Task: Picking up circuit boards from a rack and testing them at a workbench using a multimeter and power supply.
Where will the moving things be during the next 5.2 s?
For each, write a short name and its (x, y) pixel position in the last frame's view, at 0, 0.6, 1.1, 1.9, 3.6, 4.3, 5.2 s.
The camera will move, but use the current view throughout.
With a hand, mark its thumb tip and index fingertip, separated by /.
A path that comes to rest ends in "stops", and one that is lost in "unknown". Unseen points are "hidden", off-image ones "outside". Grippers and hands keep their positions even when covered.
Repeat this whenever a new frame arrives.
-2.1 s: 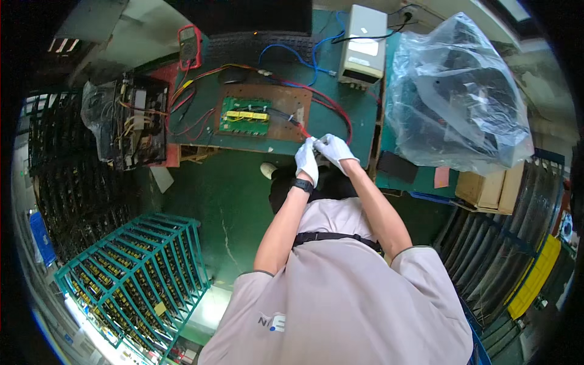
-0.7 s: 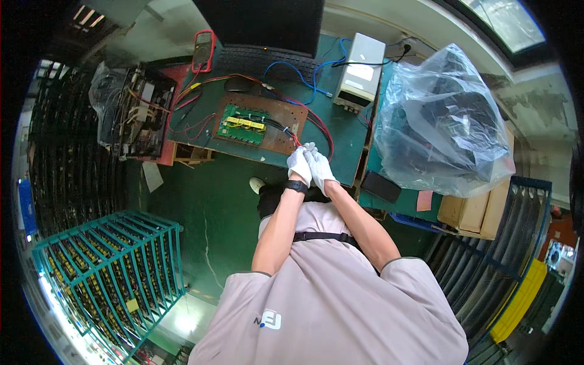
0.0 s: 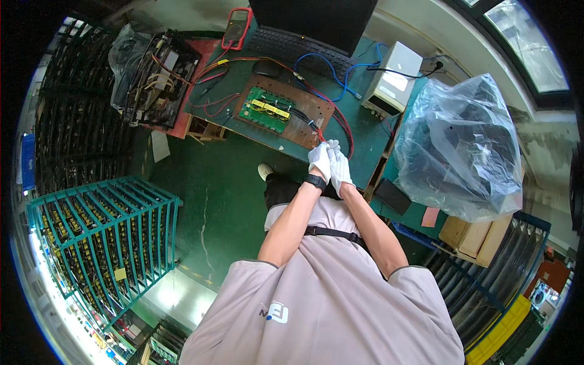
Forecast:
green circuit board with yellow transformers: (267, 109) (267, 109) (267, 109) (267, 109) (272, 99) (127, 204) (79, 294)
red and black test cable with white connector: (341, 118) (343, 118) (344, 120) (364, 117) hidden hidden hidden
left hand: (323, 143)/(330, 140) (323, 138)/(332, 141) (325, 139)/(335, 142) (308, 155)/(326, 170) (172, 210)/(178, 208) (127, 212)/(135, 195) (87, 286)/(84, 274)
right hand: (329, 148)/(323, 153) (328, 151)/(323, 154) (329, 150)/(327, 156) (331, 184)/(335, 152) (282, 108)/(287, 92) (120, 199)/(113, 204) (74, 287)/(75, 292)

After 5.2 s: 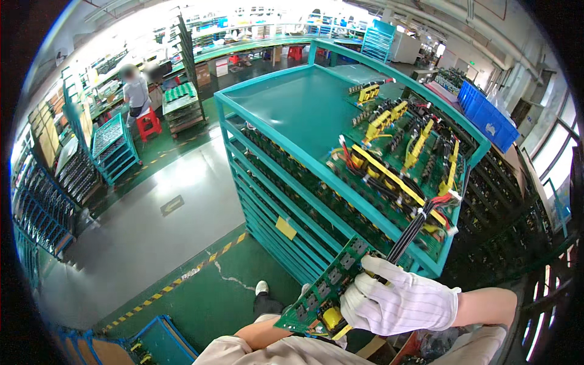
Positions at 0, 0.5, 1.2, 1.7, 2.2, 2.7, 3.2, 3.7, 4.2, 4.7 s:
green circuit board with yellow transformers: (336, 294) (266, 161) (299, 112) (314, 106) (334, 119) (347, 121) (343, 100) (339, 109) (342, 114) (341, 114)
left hand: (328, 290)/(351, 280) (220, 120)/(246, 127) (336, 79)/(348, 80) (349, 81)/(357, 81) (360, 89)/(364, 88) (364, 92)/(370, 93) (341, 91)/(352, 82) unknown
right hand: (363, 303)/(351, 296) (279, 173)/(279, 165) (306, 114)/(309, 112) (317, 102)/(321, 100) (335, 107)/(340, 106) (345, 107)/(347, 105) (337, 119)/(343, 105) (304, 130)/(324, 113) (313, 122)/(333, 111) (310, 124)/(331, 110)

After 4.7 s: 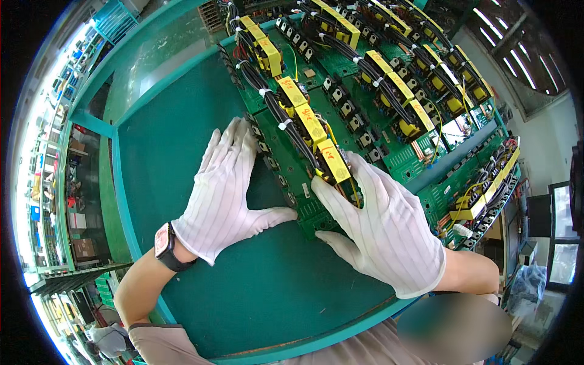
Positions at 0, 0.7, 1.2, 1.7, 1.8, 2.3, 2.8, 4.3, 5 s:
right hand: (331, 237)/(323, 182) (345, 256)/(337, 210) (368, 259)/(378, 224) (360, 267)/(365, 229) (358, 269)/(363, 228) (358, 269)/(365, 225) (357, 271)/(370, 234) (362, 315)/(361, 311) (405, 321)/(399, 322)

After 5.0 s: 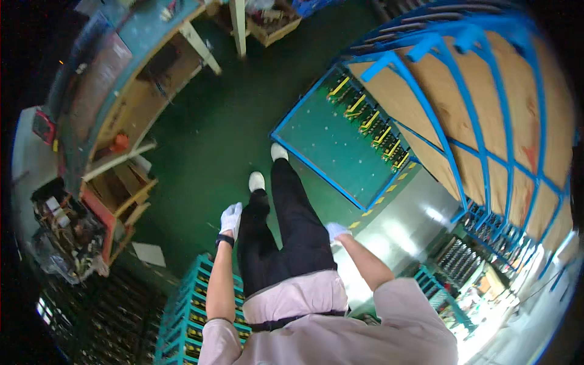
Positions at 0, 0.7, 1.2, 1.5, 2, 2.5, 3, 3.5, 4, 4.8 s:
green circuit board with yellow transformers: (339, 89) (338, 91) (330, 98) (310, 114) (189, 210) (156, 260) (152, 263) (133, 203) (114, 166) (99, 95)
left hand: (234, 206)/(234, 209) (283, 155)/(287, 156) (281, 160)/(284, 164) (272, 144)/(271, 142) (152, 196)/(203, 158) (113, 251)/(135, 191) (114, 244)/(134, 195) (79, 186)/(101, 139) (92, 118)/(107, 93) (80, 120)/(76, 113)
right hand: (319, 227)/(321, 228) (335, 85)/(348, 88) (331, 89)/(342, 94) (312, 114)/(320, 114) (234, 211)/(234, 179) (219, 279)/(198, 259) (194, 299)/(163, 291) (140, 180)/(56, 193) (121, 125)/(91, 136) (104, 84)/(93, 75)

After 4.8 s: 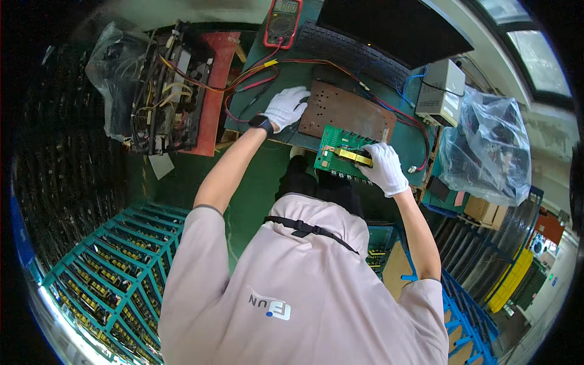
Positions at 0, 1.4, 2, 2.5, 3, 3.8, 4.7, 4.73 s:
green circuit board with yellow transformers: (349, 155) (341, 125) (337, 126) (336, 122) stops
red and black test cable with white connector: (421, 129) (421, 129) (421, 129) (421, 129) (422, 132) (406, 135) stops
left hand: (307, 107)/(308, 91) (308, 114)/(315, 95) (307, 113)/(313, 95) (303, 112)/(308, 95) (386, 152)/(365, 155) (379, 150)/(387, 147) stops
right hand: (361, 165)/(367, 149) (351, 130)/(357, 116) (349, 133)/(354, 121) (353, 148)/(361, 128) (411, 169)/(414, 164) (394, 165)/(390, 170) stops

